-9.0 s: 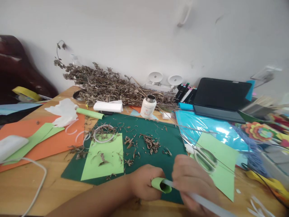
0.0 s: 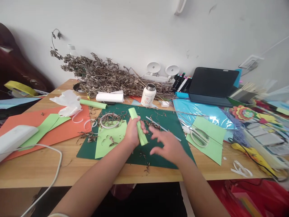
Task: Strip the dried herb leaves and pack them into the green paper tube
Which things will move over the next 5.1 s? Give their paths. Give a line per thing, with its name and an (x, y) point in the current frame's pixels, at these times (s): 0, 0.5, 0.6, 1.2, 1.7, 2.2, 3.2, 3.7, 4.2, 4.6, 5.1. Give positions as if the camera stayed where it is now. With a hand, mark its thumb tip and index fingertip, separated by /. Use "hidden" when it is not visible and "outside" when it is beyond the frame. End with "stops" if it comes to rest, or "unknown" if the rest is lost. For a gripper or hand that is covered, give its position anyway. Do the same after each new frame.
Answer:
green paper tube: hidden (143, 126) (144, 127) (151, 131) (150, 130) (147, 129) (158, 141) (155, 139) stops
clump of dried herb leaves: (153, 125) (154, 125) (153, 127) (154, 121) (162, 116) (164, 118) (165, 125) (160, 128) (161, 137) (161, 135) hidden
right hand: (151, 145)/(150, 126) (152, 128)/(150, 124) (153, 128)/(150, 126) (156, 120)/(155, 119) (164, 115)/(164, 114) (169, 116)/(168, 115) (171, 128)/(172, 125) (161, 133)/(162, 133) unknown

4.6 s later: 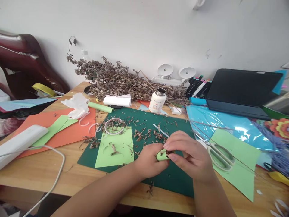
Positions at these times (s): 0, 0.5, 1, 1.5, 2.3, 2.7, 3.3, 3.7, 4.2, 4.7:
green paper tube: (162, 156) (162, 154) (166, 155) (163, 152) (146, 139) (143, 138) (163, 152) stops
left hand: (166, 159)/(166, 159) (164, 160)/(165, 159) (165, 160)/(167, 160) (166, 158)/(166, 159) (157, 137)/(154, 138) (150, 129)/(146, 131) (166, 155)/(165, 156) (165, 156)/(167, 157) (168, 157)/(168, 158) (169, 158)/(168, 160)
right hand: (170, 153)/(166, 150) (173, 170)/(165, 158) (182, 152)/(178, 150) (177, 158)/(171, 156) (176, 146)/(167, 143) (160, 164)/(160, 168) (170, 141)/(169, 146) (171, 153)/(166, 158) (181, 169)/(161, 151) (189, 205)/(164, 160)

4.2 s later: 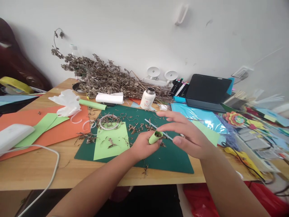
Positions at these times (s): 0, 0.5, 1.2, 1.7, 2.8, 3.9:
green paper tube: (155, 137) (154, 138) (154, 135) (147, 134) (156, 140) (157, 142)
left hand: (160, 141)/(159, 143) (160, 142)/(159, 144) (161, 140)/(159, 143) (157, 134)/(154, 137) (161, 144)/(157, 146) (160, 146)/(157, 148)
right hand: (171, 139)/(156, 133) (176, 158)/(158, 139) (182, 138)/(172, 131) (166, 143)/(165, 144) (167, 139)/(159, 142) (167, 141)/(159, 143)

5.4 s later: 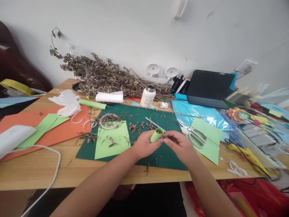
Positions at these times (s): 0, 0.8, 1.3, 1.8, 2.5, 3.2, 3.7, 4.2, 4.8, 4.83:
green paper tube: (156, 135) (156, 137) (155, 138) (147, 130) (155, 141) (153, 133) (145, 129) (153, 133) (156, 142) (156, 142)
dried leaf fragment: (157, 161) (157, 161) (157, 161) (157, 161) (164, 137) hidden hidden hidden hidden hidden
left hand: (162, 140)/(159, 142) (161, 141)/(158, 143) (161, 142)/(160, 143) (155, 129)/(154, 132) (162, 144)/(157, 147) (159, 137)/(156, 140) (154, 129)/(152, 131) (161, 138)/(159, 141) (162, 146)/(159, 148) (162, 146)/(159, 148)
right hand: (165, 139)/(163, 137) (165, 133)/(155, 127) (165, 138)/(157, 137) (159, 163)/(156, 159) (170, 137)/(165, 138) (189, 145)/(168, 137) (150, 171)/(148, 167) (170, 154)/(168, 159) (165, 141)/(159, 144) (165, 142)/(159, 144)

